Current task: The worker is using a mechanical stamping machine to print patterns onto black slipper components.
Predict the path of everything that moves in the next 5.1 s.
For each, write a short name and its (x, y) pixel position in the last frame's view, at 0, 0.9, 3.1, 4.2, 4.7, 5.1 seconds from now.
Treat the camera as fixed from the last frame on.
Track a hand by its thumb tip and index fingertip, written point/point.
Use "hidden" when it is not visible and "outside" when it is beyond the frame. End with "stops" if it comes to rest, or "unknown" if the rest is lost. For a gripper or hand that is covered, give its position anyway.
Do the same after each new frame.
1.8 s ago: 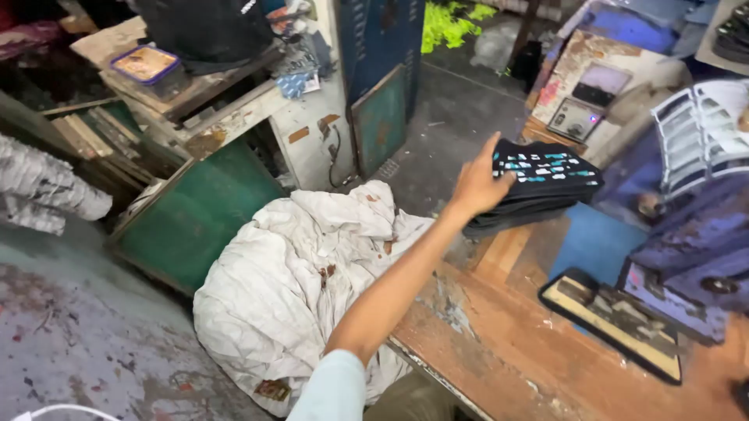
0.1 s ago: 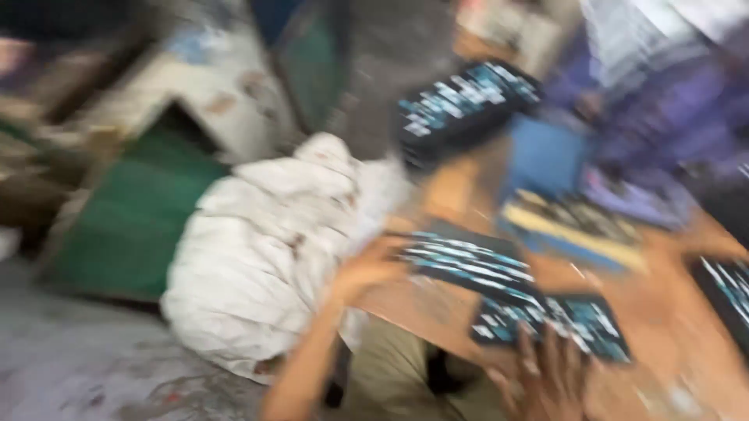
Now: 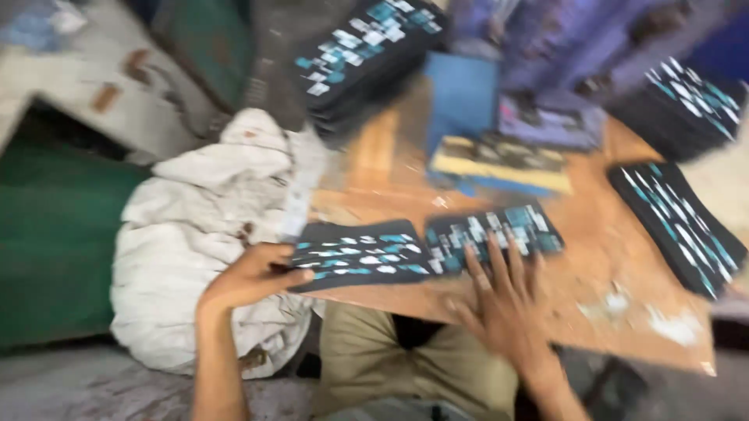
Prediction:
black patterned slipper piece: (357, 254) (375, 259) (352, 79) stops
black patterned slipper piece: (491, 235) (491, 198) (499, 194) (363, 263) stops
black patterned slipper piece: (679, 226) (679, 226) (495, 242) (498, 206) (479, 203) (479, 203)
left hand: (315, 276)/(319, 267) (343, 261)/(342, 258) (403, 226)/(380, 193) (330, 270)/(330, 271) (332, 282)/(333, 275) (330, 279)/(329, 278)
right hand: (449, 299)/(470, 245) (420, 228)/(440, 186) (498, 256)/(504, 240) (432, 242)/(455, 195) (453, 302)/(467, 257) (458, 316)/(473, 276)

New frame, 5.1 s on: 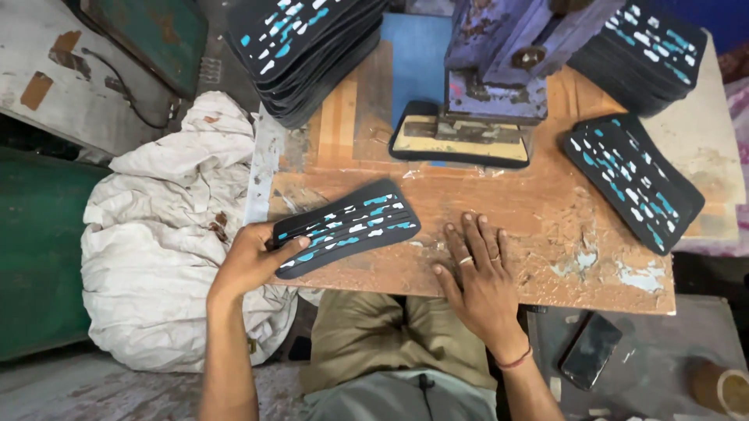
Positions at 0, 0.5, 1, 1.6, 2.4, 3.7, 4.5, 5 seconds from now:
black patterned slipper piece: (345, 228) (301, 13) outside outside outside outside outside hidden
black patterned slipper piece: (459, 154) (459, 154) (459, 154) (454, 154) (421, 174) (345, 234) (253, 59) outside
black patterned slipper piece: (633, 181) (624, 160) (540, 184) (473, 204) (480, 218) (458, 149) (457, 143) (457, 143)
black patterned slipper piece: hidden hidden (647, 171) (647, 171) (647, 171) (647, 171) (647, 171) (509, 216)
left hand: (306, 246)/(306, 245) (246, 34)/outside (333, 197)/(324, 171) (401, 150)/(368, 111) (370, 187)/(362, 155) (302, 242)/(307, 234) (225, 111)/(212, 89) (375, 284)/(387, 194)
right hand: (439, 269)/(451, 228) (586, 186)/(636, 145) unknown

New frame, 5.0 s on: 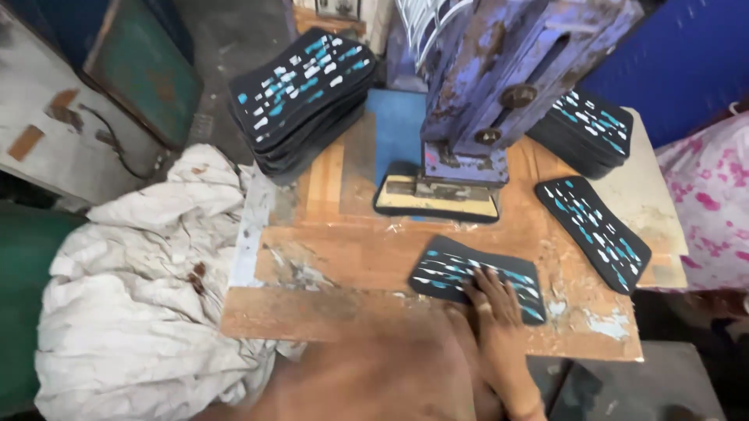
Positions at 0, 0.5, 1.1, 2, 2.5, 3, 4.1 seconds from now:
black patterned slipper piece: (437, 210) (437, 210) (437, 220) (327, 297) (334, 298) (274, 120) (285, 101)
black patterned slipper piece: (477, 278) (456, 278) (460, 286) (428, 220) (421, 221) stops
black smartphone: (577, 394) (577, 394) (577, 394) (577, 394) (577, 394) (577, 394) (555, 409)
left hand: (376, 330)/(387, 255) outside/(615, 292) (384, 222)/(375, 205) (283, 303)/(286, 301) (296, 300)/(294, 290) (239, 153)/(213, 118) (292, 273)/(282, 260)
right hand: (457, 311)/(471, 284) (440, 306)/(451, 283) (438, 313)/(451, 290) (376, 261)/(390, 216) (390, 281)/(399, 240) (467, 321)/(475, 297) (529, 406)/outside

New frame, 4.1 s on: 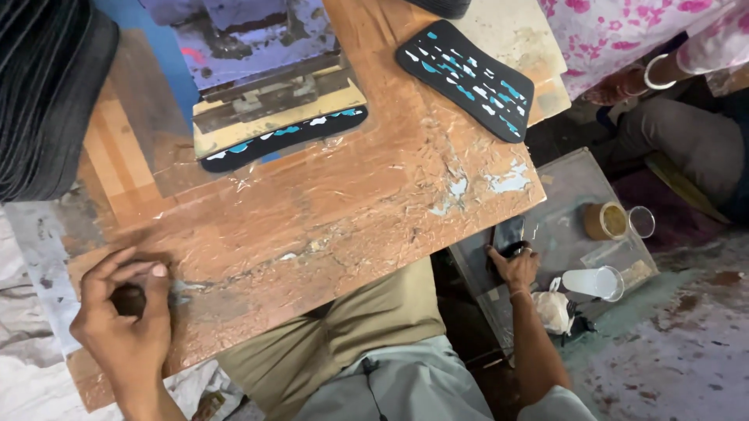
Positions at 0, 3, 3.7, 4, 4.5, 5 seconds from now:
black patterned slipper piece: (284, 137) (284, 137) (284, 137) (284, 137) (253, 170) (213, 271)
black patterned slipper piece: (465, 80) (438, 62) (348, 195) (348, 200) (350, 208) (275, 130)
black smartphone: (509, 237) (489, 268) stops
left hand: (156, 270)/(132, 262) (308, 390)/(312, 388) (207, 260)/(183, 244) (203, 184)/(139, 149) (205, 222)/(186, 174) (168, 297)/(172, 297)
right hand: (487, 248)/(527, 244) (450, 85)/(458, 70) (325, 242)/(332, 210) (324, 246)/(332, 214) (327, 292)/(323, 232) (231, 209)/(221, 143)

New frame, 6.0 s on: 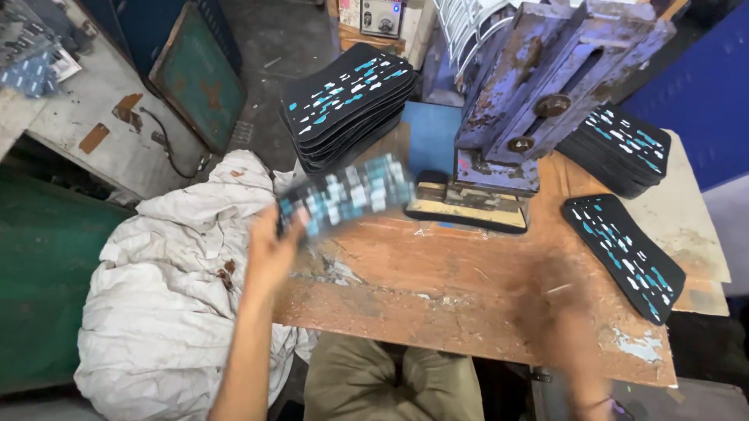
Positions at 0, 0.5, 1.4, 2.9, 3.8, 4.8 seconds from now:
black patterned slipper piece: (345, 199) (349, 99) (349, 99) (349, 99) hidden hidden
black patterned slipper piece: (468, 221) (468, 221) (471, 216) (375, 289) (367, 108) (367, 108)
black patterned slipper piece: (623, 256) (572, 299) (500, 285) (469, 221) stops
black patterned slipper piece: hidden (626, 253) (626, 253) (626, 253) (512, 289) (499, 280)
left hand: (305, 213)/(306, 206) (322, 193)/(305, 163) (418, 213)/(403, 181) (329, 292)/(328, 292) (359, 241)/(356, 224) (413, 224)/(413, 199)
right hand: (522, 289)/(544, 258) (558, 307)/(567, 292) (474, 312)/(488, 288) (438, 329)/(454, 288) (484, 321)/(498, 299) (446, 335)/(465, 289)

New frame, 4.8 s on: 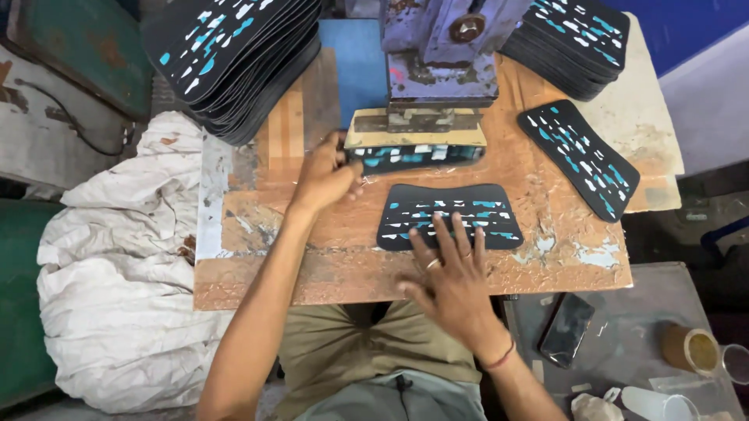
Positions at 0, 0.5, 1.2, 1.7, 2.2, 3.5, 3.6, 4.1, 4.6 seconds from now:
black patterned slipper piece: (415, 153) (322, 236) (325, 239) (209, 8) (226, 41) stops
black patterned slipper piece: (449, 216) (423, 152) (412, 157) (412, 157) (412, 157) (308, 245) (324, 245) stops
black patterned slipper piece: (578, 159) (578, 159) (578, 159) (558, 146) (445, 232) (453, 165) (424, 159) (410, 165) (410, 165)
left hand: (354, 169)/(350, 141) (279, 251)/(276, 255) (282, 257)/(285, 252) (180, 54)/(158, 16) (311, 212)/(301, 185) (264, 264)/(266, 256) (277, 260)/(272, 261) (279, 263)/(278, 266) (282, 259)/(279, 261)
right hand: (404, 283)/(417, 232) (371, 197)/(387, 146) (403, 272)/(413, 228) (543, 171)/(568, 150) (433, 267)/(443, 237) (396, 220)/(417, 169) (376, 208)/(393, 159) (381, 263)/(390, 215) (399, 286)/(406, 244)

